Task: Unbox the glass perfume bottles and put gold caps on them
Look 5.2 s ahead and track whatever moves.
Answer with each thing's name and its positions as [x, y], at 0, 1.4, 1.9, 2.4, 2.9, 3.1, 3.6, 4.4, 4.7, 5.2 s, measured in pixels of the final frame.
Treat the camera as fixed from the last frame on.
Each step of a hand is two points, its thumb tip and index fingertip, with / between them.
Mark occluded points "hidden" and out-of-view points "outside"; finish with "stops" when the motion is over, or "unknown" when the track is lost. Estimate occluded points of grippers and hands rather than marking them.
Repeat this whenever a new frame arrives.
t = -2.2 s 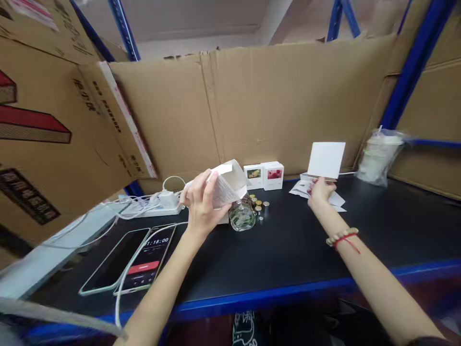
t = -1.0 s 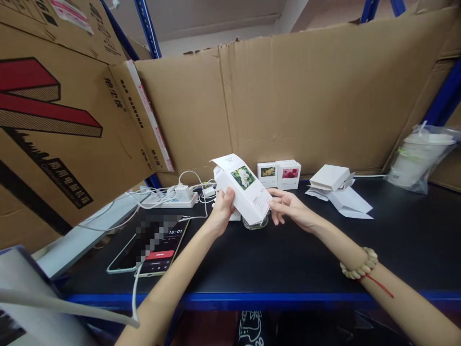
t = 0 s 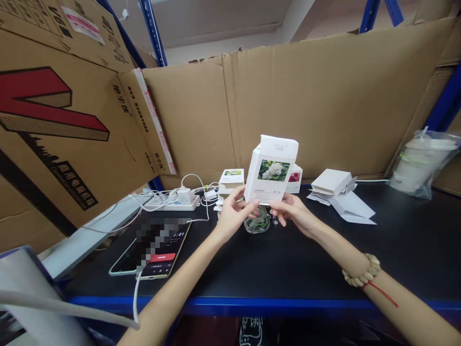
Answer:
white perfume box with white flower picture: [272, 173] [257, 172] [254, 170] [253, 171] [254, 177] [249, 177] [211, 157] [227, 173] stops
left hand: [260, 199]/[254, 188] [255, 194]/[254, 207] [253, 193]/[252, 206] [250, 190]/[251, 200] [254, 192]/[249, 210] [257, 196]/[255, 204] [232, 182]/[229, 188] [222, 176]/[216, 195] [213, 173]/[212, 188] [226, 188]/[232, 184]
right hand: [268, 205]/[268, 203] [269, 206]/[260, 195] [268, 209]/[258, 192] [266, 207]/[260, 201] [267, 204]/[260, 191] [270, 197]/[263, 189] [276, 191]/[267, 180] [286, 186]/[281, 182] [285, 187]/[282, 183] [283, 189]/[281, 186]

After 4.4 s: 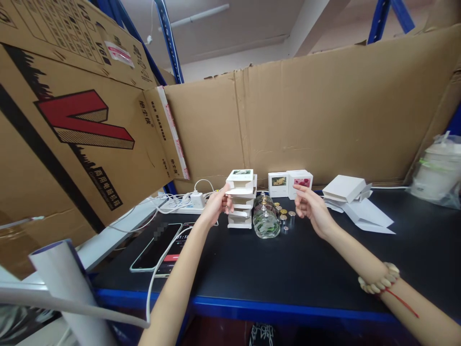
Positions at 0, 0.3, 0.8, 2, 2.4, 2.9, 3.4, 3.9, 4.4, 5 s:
left hand: [234, 181]/[228, 199] [225, 179]/[225, 192] [238, 192]/[243, 189] [241, 196]/[241, 190] [243, 197]/[240, 197] [244, 197]/[236, 200] [240, 194]/[234, 197] [247, 214]/[242, 211] [245, 212]/[241, 211] [242, 217]/[238, 210]

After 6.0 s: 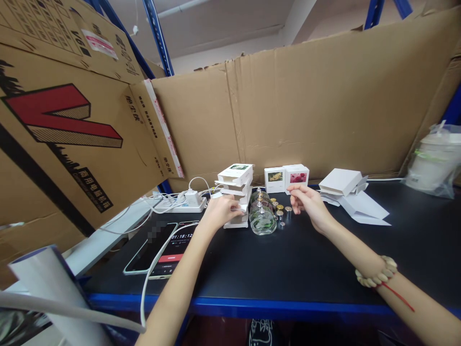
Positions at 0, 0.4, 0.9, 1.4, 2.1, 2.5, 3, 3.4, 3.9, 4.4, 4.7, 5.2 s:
left hand: [240, 213]/[236, 212] [240, 213]/[239, 212] [235, 212]/[236, 214] [232, 211]/[234, 214] [236, 209]/[235, 210] [235, 209]/[236, 210] [234, 213]/[234, 211] [230, 212]/[232, 216] [229, 211]/[231, 217] [229, 213]/[231, 219] [230, 216]/[232, 220] [243, 208]/[233, 218]

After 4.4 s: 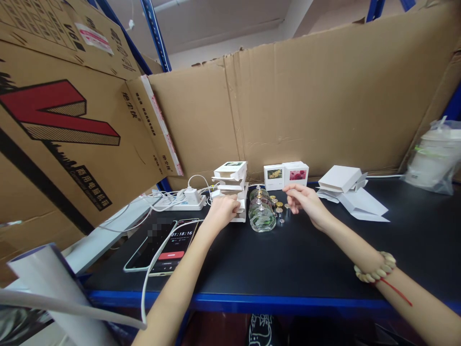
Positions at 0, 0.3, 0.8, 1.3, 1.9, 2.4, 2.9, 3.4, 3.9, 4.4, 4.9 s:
left hand: [228, 210]/[230, 216] [229, 213]/[231, 217] [243, 206]/[232, 216] [239, 198]/[230, 210] [246, 203]/[236, 217] [250, 207]/[242, 221] [250, 205]/[243, 219] [249, 203]/[240, 218] [248, 202]/[239, 217] stops
right hand: [286, 193]/[283, 192] [286, 193]/[283, 193] [285, 193]/[282, 193] [285, 194]/[282, 194] [292, 190]/[288, 190] [297, 198]/[299, 188] unknown

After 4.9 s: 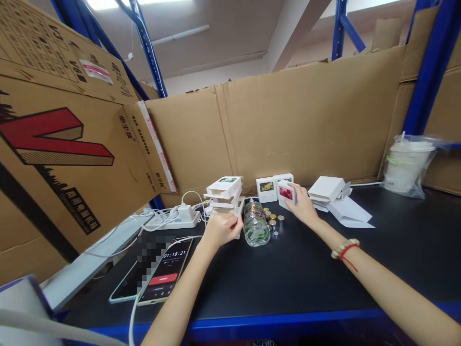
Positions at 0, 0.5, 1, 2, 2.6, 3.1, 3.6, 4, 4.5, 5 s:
left hand: [239, 215]/[231, 231] [240, 216]/[233, 232] [241, 218]/[233, 233] [242, 218]/[234, 233] [243, 218]/[234, 233] [243, 219]/[234, 234] [257, 233]/[237, 243] [263, 231]/[243, 243] [261, 230]/[241, 241] [259, 227]/[243, 240]
right hand: [286, 199]/[286, 185] [286, 197]/[288, 190] [287, 194]/[290, 191] [289, 195]/[290, 188] [287, 194]/[291, 187] [284, 200]/[292, 196] [288, 197]/[296, 194] [289, 198]/[299, 197] [289, 197]/[297, 193] [287, 185]/[299, 182]

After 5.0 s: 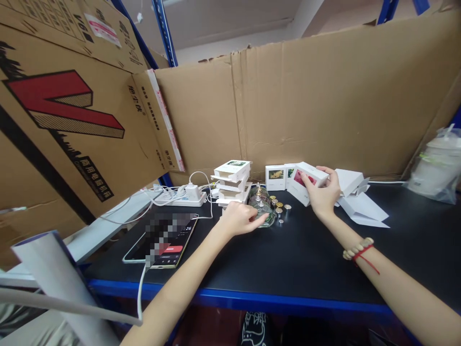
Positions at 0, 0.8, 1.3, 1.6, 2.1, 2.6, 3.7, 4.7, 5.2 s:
white perfume box with red flower picture: [307, 183] [265, 224] [265, 227] [265, 228] [267, 230] [267, 229] [264, 225] stops
left hand: [266, 214]/[247, 224] [258, 220]/[241, 222] [258, 220]/[241, 223] [262, 227]/[244, 226] [268, 240]/[253, 233] [268, 239]/[251, 231] [256, 217]/[257, 206] [260, 215]/[250, 210] [261, 226]/[256, 207]
right hand: [301, 174]/[314, 172] [260, 218]/[271, 210] [262, 216]/[266, 209] [264, 212]/[266, 211] [267, 212]/[270, 218] [270, 211]/[271, 216] [270, 214]/[263, 210] [273, 200]/[275, 209] [267, 209]/[264, 209]

